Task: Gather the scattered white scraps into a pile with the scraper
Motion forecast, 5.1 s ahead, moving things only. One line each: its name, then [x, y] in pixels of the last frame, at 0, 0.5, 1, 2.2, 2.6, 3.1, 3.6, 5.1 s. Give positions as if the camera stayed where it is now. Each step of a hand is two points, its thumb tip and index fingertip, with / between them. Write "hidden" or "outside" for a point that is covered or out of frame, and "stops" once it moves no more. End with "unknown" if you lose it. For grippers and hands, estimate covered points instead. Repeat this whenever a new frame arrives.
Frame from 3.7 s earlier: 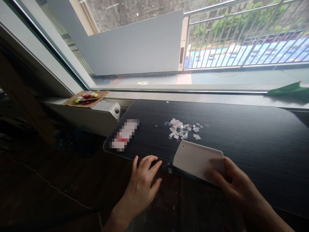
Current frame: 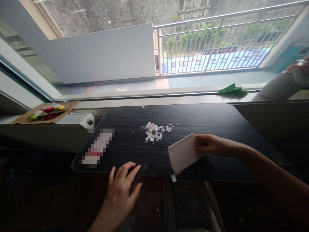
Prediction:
white plastic scraper: [185, 153] [179, 153] [186, 153] [199, 156] [203, 162] [185, 134] [170, 135] [158, 141]
pile of white scraps: [155, 131] [155, 131] [155, 131] [155, 131] [155, 131] [154, 131] [149, 132] [153, 128]
left hand: [134, 181]/[140, 167] [134, 181]/[141, 167] [134, 180]/[140, 167] [149, 166]/[154, 157] [149, 166]/[155, 157] [145, 153]/[147, 148] [136, 164]/[141, 156] [133, 169]/[138, 159]
right hand: [195, 151]/[192, 148] [189, 150]/[189, 148] [198, 150]/[197, 149] [209, 157]/[209, 155] [216, 166]/[217, 165] [191, 139]/[191, 137] [176, 141]/[177, 139] [168, 145]/[165, 144]

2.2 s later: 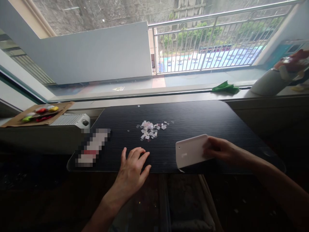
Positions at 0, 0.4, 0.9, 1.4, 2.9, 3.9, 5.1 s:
white plastic scraper: [193, 151] [197, 157] [179, 131] [165, 133] [153, 138] [167, 134] [189, 143]
pile of white scraps: [150, 130] [150, 130] [149, 129] [144, 130] [148, 126] [145, 130] [150, 128]
left hand: [145, 163]/[150, 154] [145, 163]/[150, 155] [141, 150]/[143, 146] [132, 161]/[137, 154] [129, 167]/[134, 157] [140, 161]/[144, 152] [159, 160]/[160, 151]
right hand: [202, 152]/[202, 150] [209, 160]/[210, 159] [185, 136]/[185, 134] [171, 138]/[172, 137] [162, 142]/[160, 141] [174, 140]/[174, 138] [197, 148]/[196, 147]

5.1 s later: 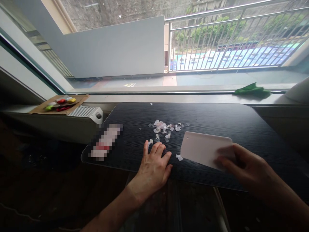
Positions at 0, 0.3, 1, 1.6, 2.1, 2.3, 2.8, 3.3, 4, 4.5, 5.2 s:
white plastic scraper: [207, 150] [207, 154] [205, 153] [198, 153] [204, 156] [205, 159] [206, 141] [184, 156] [182, 168] [182, 152] [174, 148]
left hand: [171, 164]/[172, 154] [173, 166]/[176, 156] [144, 173]/[150, 163] [140, 178]/[146, 166] [142, 179]/[147, 166] [141, 179]/[147, 166] [143, 179]/[150, 167] [141, 179]/[147, 168] [141, 181]/[147, 168] [140, 180]/[146, 168] [143, 172]/[149, 161]
right hand: [217, 157]/[214, 156] [218, 160]/[219, 162] [214, 155]/[211, 154] [208, 153]/[208, 153] [213, 157]/[212, 156] [215, 160]/[210, 157] [214, 150]/[215, 148] [193, 160]/[192, 159] [193, 173]/[193, 175] [191, 159]/[192, 159] [183, 153]/[184, 153]

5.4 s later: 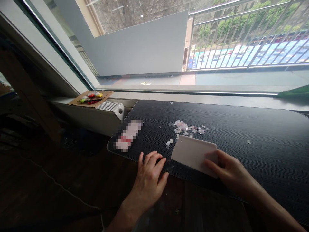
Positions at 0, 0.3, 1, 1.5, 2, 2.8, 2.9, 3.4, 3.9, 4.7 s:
white plastic scraper: [195, 154] [188, 160] [233, 144] [252, 177] [246, 178] [242, 160] [222, 147] [206, 142] [219, 143] [234, 153]
left hand: [162, 171]/[167, 161] [158, 174]/[165, 164] [157, 179]/[164, 169] [160, 178]/[167, 168] [159, 178]/[165, 168] [157, 176]/[164, 166] [158, 175]/[165, 166] [157, 174]/[163, 164] [157, 171]/[162, 162] [160, 173]/[165, 164]
right hand: [205, 160]/[205, 161] [198, 165]/[197, 166] [243, 151]/[242, 150] [272, 187]/[270, 188] [267, 185]/[257, 183] [257, 168]/[253, 167] [231, 156]/[230, 155] [215, 148]/[215, 148] [227, 151]/[228, 151] [248, 161]/[247, 161]

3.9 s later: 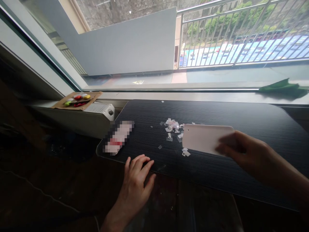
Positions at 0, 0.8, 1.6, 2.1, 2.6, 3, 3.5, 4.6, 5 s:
white plastic scraper: [208, 139] [222, 147] [226, 143] [231, 153] [235, 155] [240, 157] [238, 164] [230, 139] [200, 144]
left hand: [150, 172]/[155, 163] [153, 175]/[158, 165] [156, 174]/[161, 164] [153, 174]/[159, 166] [153, 176]/[159, 168] [153, 175]/[159, 168] [155, 173]/[159, 166] [157, 170]/[162, 163] [153, 166]/[158, 158]
right hand: [216, 146]/[217, 146] [235, 154]/[234, 154] [237, 150]/[236, 147] [241, 158]/[238, 157] unknown

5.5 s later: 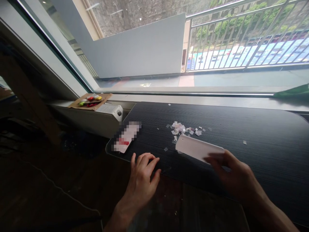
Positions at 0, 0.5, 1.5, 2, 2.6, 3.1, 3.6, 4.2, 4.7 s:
white plastic scraper: [199, 149] [212, 146] [222, 145] [202, 146] [204, 157] [190, 162] [184, 163] [187, 178] [190, 147]
left hand: [155, 168]/[160, 161] [154, 169]/[158, 161] [154, 169]/[159, 161] [153, 169]/[158, 162] [153, 170]/[157, 163] [153, 172]/[158, 164] [149, 173]/[156, 165] stops
right hand: [210, 158]/[209, 156] [219, 157]/[219, 154] [229, 155]/[231, 155] [207, 156]/[208, 156] [214, 163]/[213, 163] [199, 168]/[197, 167] [193, 168]/[191, 167] [203, 188]/[200, 192] [198, 157]/[198, 156]

